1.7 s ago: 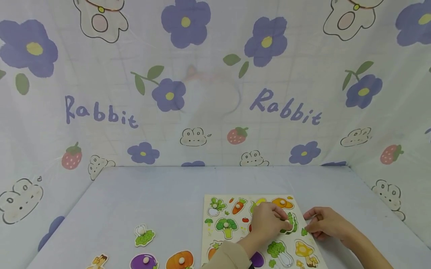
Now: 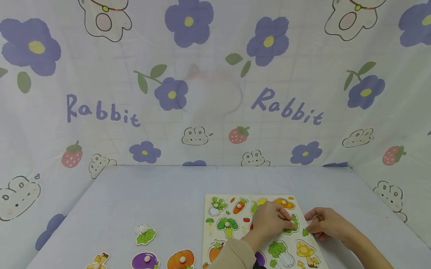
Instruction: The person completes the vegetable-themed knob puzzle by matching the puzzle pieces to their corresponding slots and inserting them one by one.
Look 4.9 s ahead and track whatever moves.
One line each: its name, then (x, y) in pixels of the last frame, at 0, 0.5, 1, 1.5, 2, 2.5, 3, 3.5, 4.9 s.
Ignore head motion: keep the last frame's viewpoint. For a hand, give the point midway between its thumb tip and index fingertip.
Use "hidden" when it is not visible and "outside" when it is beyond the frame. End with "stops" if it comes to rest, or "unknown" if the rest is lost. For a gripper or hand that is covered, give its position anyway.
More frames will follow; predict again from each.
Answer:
left hand: (290, 214) (289, 214) (290, 214) (287, 210) (221, 221) (188, 229) (189, 241) (190, 246) (183, 241)

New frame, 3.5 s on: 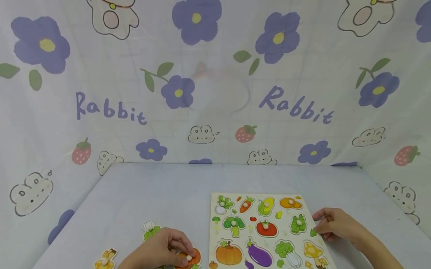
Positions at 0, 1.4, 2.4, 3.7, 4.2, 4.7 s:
orange pumpkin puzzle piece: (188, 259) (182, 255) (181, 249) (229, 253) stops
left hand: (197, 244) (190, 239) (190, 231) (231, 236) stops

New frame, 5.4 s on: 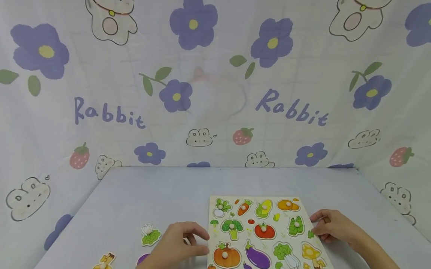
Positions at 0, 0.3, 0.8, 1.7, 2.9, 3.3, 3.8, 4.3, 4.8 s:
purple eggplant puzzle piece: (145, 260) (145, 260) (152, 260) (151, 260) (153, 246) (154, 247) (160, 244) (164, 241) (164, 240)
left hand: (212, 234) (178, 233) (161, 250) (162, 248) (162, 235) (164, 233) (167, 231) (172, 227) (173, 226)

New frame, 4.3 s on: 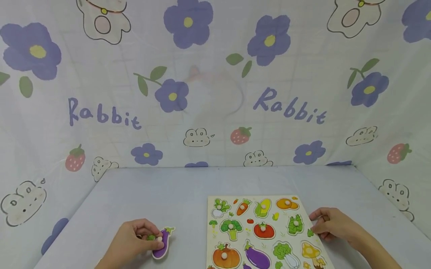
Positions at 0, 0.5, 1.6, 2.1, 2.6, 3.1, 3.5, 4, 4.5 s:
purple eggplant puzzle piece: (162, 244) (162, 242) (246, 252) (255, 256) stops
left hand: (170, 229) (171, 227) (247, 234) (253, 239) (254, 244) (254, 242) (256, 243) (252, 238) (195, 216)

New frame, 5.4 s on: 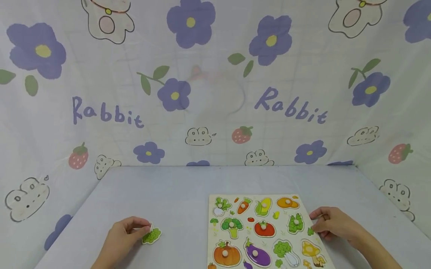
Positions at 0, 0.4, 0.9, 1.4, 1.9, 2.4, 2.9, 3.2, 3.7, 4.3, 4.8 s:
green and white cabbage puzzle piece: (150, 234) (151, 235) (150, 237) (149, 238) (149, 237) (148, 234) (151, 232) (152, 231) (156, 228) (189, 229) (227, 224)
left hand: (161, 218) (162, 222) (162, 224) (160, 224) (159, 224) (158, 221) (159, 220) (159, 220) (163, 220) (194, 220) (230, 215)

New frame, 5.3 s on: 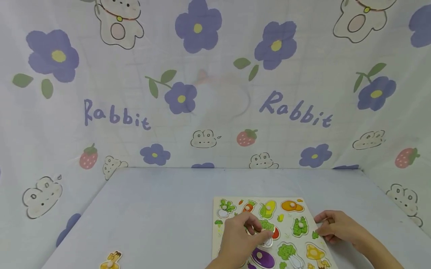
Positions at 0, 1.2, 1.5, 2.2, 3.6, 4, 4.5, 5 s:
green and white cabbage puzzle piece: (267, 232) (290, 253) stops
left hand: (266, 221) (282, 238) (284, 240) (289, 243) (247, 219) (170, 217) (134, 233) (130, 238)

